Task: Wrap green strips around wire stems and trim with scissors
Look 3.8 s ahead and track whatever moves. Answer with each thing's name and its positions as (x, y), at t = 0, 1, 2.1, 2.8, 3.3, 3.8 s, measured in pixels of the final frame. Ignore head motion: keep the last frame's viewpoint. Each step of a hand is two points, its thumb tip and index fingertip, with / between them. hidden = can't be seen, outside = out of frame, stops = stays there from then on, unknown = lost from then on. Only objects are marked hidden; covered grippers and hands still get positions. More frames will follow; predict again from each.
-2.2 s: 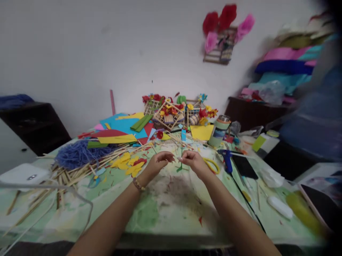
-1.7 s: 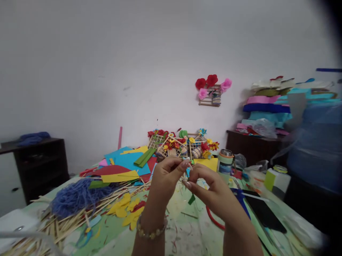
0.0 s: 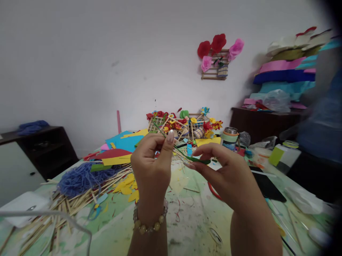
green paper strip twisted into a stem: (184, 156) (181, 155) (181, 150) (182, 149) (184, 149) (187, 148)
left hand: (174, 135)/(173, 148) (172, 133)/(174, 141) (168, 133)/(173, 139) (180, 136)/(177, 145) (175, 136)/(179, 145) (178, 133)/(182, 141)
right hand: (189, 161)/(192, 156) (191, 163)/(193, 175) (187, 156)/(192, 158) (190, 157)/(194, 160) (191, 154)/(196, 154) (198, 155)/(205, 156)

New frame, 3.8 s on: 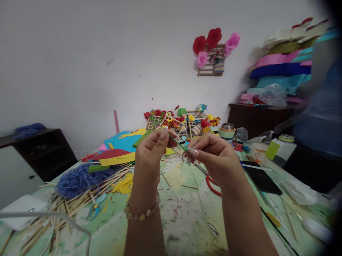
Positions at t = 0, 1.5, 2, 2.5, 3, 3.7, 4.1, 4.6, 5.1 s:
green paper strip twisted into a stem: (180, 145) (177, 146) (173, 145) (169, 146) (167, 147) (167, 131) (159, 131) (166, 124) (158, 128)
left hand: (170, 130)/(175, 138) (178, 136)/(178, 147) (177, 134)/(174, 141) (169, 134)/(174, 145) (166, 133)/(171, 148) (174, 135)/(173, 138) (170, 133)/(172, 143) (179, 134)/(175, 136) (172, 133)/(173, 141)
right hand: (191, 151)/(199, 153) (185, 153)/(189, 153) (178, 154)/(184, 153) (180, 153)/(184, 154) (178, 154)/(183, 154) (179, 152)/(184, 151) (179, 149)/(183, 150) (181, 150)/(186, 151) (181, 147)/(183, 147)

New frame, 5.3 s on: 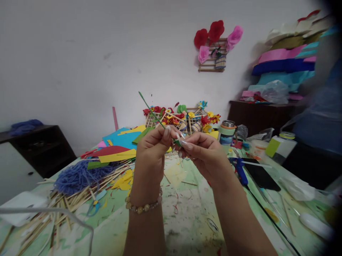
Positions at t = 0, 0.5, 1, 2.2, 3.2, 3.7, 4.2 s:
green paper strip twisted into a stem: (161, 124) (158, 125) (157, 126) (154, 123) (150, 127) (149, 127) (165, 119)
left hand: (175, 128)/(177, 138) (172, 130)/(172, 136) (166, 128)/(170, 138) (171, 128)/(170, 133) (175, 128)/(175, 133) (176, 128)/(184, 133) (191, 131)/(192, 131)
right hand: (184, 145)/(187, 145) (183, 145)/(186, 144) (181, 142)/(185, 143) (181, 142)/(187, 143) (182, 140)/(186, 142) (185, 137)/(193, 128) (192, 134)/(205, 128)

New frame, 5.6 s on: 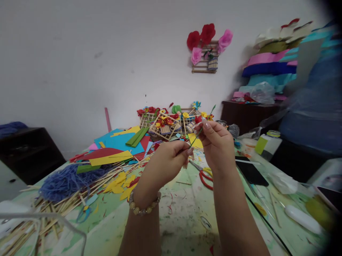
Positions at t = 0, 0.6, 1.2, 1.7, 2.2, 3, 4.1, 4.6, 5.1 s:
green paper strip twisted into a stem: (200, 132) (192, 123) (202, 136) (204, 138) (207, 138) (205, 136) (205, 131) (203, 130) (208, 128)
left hand: (192, 150)/(189, 162) (187, 144)/(184, 154) (188, 156)/(185, 164) (190, 156)/(187, 164) (191, 160)/(186, 169) (189, 157)/(184, 167) (183, 148)/(182, 159) (183, 147)/(184, 158) (183, 139)/(182, 147)
right hand: (205, 122)/(202, 126) (186, 130)/(185, 133) (214, 120)/(210, 123) (218, 121)/(217, 124) (221, 120)/(220, 124) (222, 117)/(220, 121) (219, 119)/(217, 123) (210, 122)/(208, 126) (213, 121)/(211, 125)

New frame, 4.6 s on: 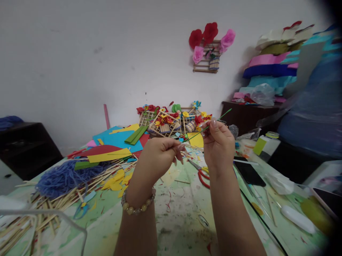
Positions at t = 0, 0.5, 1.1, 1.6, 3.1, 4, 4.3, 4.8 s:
green paper strip twisted into a stem: (204, 129) (209, 127) (209, 123) (201, 127) (209, 122) (169, 155) (174, 162) (172, 161)
left hand: (183, 146)/(184, 157) (184, 138)/(182, 146) (181, 135)/(180, 144) (176, 133)/(175, 143) (182, 137)/(176, 147) (164, 127)/(161, 132) (165, 126)/(159, 138) (174, 134)/(170, 138)
right hand: (211, 121)/(209, 125) (214, 120)/(212, 124) (203, 123)/(200, 131) (192, 126)/(190, 133) (192, 128)/(191, 131) (166, 163)/(167, 165) (175, 170)/(178, 175) (165, 155)/(163, 151)

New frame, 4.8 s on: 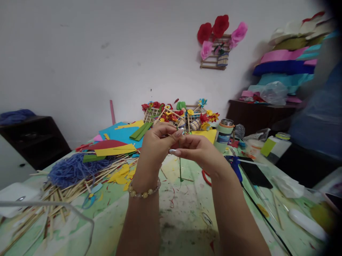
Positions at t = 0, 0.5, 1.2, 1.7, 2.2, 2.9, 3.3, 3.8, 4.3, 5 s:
green paper strip twisted into a stem: (180, 158) (178, 157) (177, 158) (175, 153) (177, 153) (173, 153) (173, 153) (176, 157) (176, 156) (173, 152)
left hand: (182, 130)/(179, 135) (181, 128)/(174, 135) (178, 128)/(173, 135) (181, 127)/(175, 134) (179, 129)/(176, 134) (173, 125)/(169, 130) (173, 122)/(170, 129) (177, 129)/(178, 136) (177, 128)/(177, 134) (176, 123)/(175, 130)
right hand: (173, 152)/(171, 147) (170, 150)/(177, 153) (175, 152)/(170, 155) (170, 150)/(172, 152) (173, 150)/(172, 155) (168, 156)/(172, 160) (170, 153)/(170, 159) (175, 162)/(174, 166) (170, 152)/(172, 152) (168, 147)/(174, 148)

